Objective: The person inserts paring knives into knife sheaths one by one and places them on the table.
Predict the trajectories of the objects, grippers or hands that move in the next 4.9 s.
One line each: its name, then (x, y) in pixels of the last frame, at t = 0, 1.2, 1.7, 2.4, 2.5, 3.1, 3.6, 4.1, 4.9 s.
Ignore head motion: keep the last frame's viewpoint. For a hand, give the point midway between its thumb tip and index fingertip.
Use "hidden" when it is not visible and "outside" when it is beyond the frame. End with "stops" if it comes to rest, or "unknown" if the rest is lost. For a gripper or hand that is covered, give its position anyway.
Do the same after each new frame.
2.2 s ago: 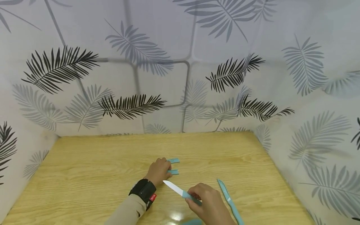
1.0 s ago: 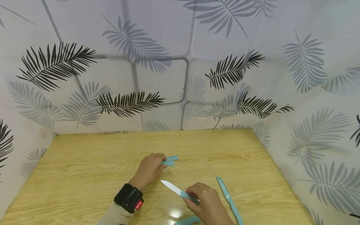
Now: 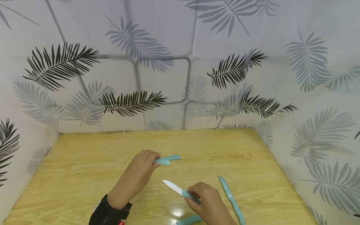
teal knife sheath: (159, 161) (151, 174) (152, 177) (156, 180) (157, 181) (162, 186) (165, 186) (168, 188) (168, 188)
left hand: (163, 158) (156, 171) (158, 173) (161, 177) (162, 177) (168, 182) (170, 183) stops

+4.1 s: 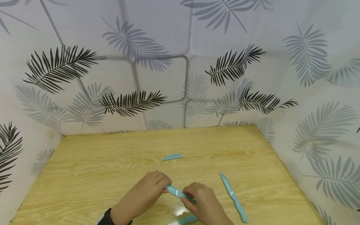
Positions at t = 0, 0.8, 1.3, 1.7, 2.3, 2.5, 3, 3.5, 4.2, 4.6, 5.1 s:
paring knife with teal handle: (178, 194) (178, 192) (178, 194) (177, 195) (181, 191) (188, 186) (217, 174) (243, 181) (248, 194) stops
teal knife sheath: (168, 187) (168, 187) (167, 189) (166, 190) (169, 184) (176, 177) (208, 163) (235, 168) (240, 182) stops
left hand: (172, 183) (172, 182) (171, 183) (170, 184) (167, 175) (161, 173) (160, 180) (159, 181) (157, 182) stops
right hand: (182, 191) (183, 189) (182, 191) (181, 191) (185, 188) (192, 185) (218, 174) (241, 180) (246, 193) stops

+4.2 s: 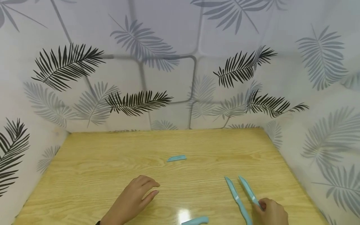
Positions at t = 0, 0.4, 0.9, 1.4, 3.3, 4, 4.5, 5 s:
right hand: (252, 198) (251, 198) (250, 199) (250, 200) (206, 185) (189, 197) (188, 205) (184, 213)

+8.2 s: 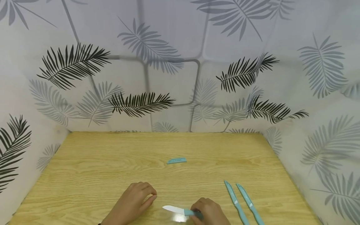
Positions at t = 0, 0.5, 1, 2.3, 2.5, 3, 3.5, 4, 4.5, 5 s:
paring knife with teal handle: (184, 212) (192, 199) (196, 191) (200, 182) stops
left hand: (159, 190) (158, 190) (158, 190) (175, 172) (179, 165) (181, 158) (181, 156) (181, 156) (180, 159) (179, 158)
right hand: (191, 207) (197, 196) (201, 190) (204, 182) (204, 183) (204, 183) stops

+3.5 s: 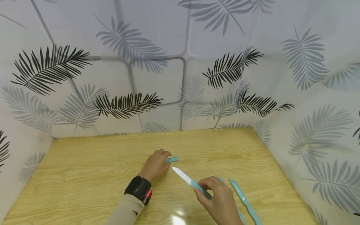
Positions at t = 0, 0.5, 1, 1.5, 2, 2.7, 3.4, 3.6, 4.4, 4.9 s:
paring knife with teal handle: (191, 182) (191, 183) (192, 183) (191, 184) (190, 184) (189, 184) (187, 185) (187, 185) (184, 186) (181, 189)
teal knife sheath: (170, 160) (169, 160) (170, 160) (169, 161) (169, 162) (162, 160) (144, 161) (143, 163) (144, 172) (149, 176)
left hand: (172, 155) (172, 155) (172, 158) (171, 158) (170, 158) (163, 157) (147, 158) (146, 159) (146, 168) (150, 172)

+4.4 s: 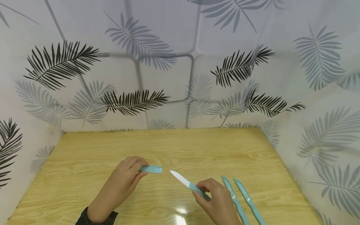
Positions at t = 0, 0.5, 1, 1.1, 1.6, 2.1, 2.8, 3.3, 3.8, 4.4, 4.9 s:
paring knife with teal handle: (190, 185) (187, 187) (185, 189) (185, 190) (186, 190) (186, 190) (184, 192) (182, 193) stops
teal knife sheath: (150, 169) (154, 173) (157, 177) (157, 177) (156, 177) (156, 178) (160, 182) (164, 185) (167, 189) stops
left hand: (152, 165) (156, 169) (159, 172) (159, 172) (157, 171) (157, 172) (163, 177) (166, 179) (169, 183) stops
right hand: (194, 184) (192, 186) (191, 188) (191, 188) (191, 189) (191, 188) (189, 190) (187, 191) stops

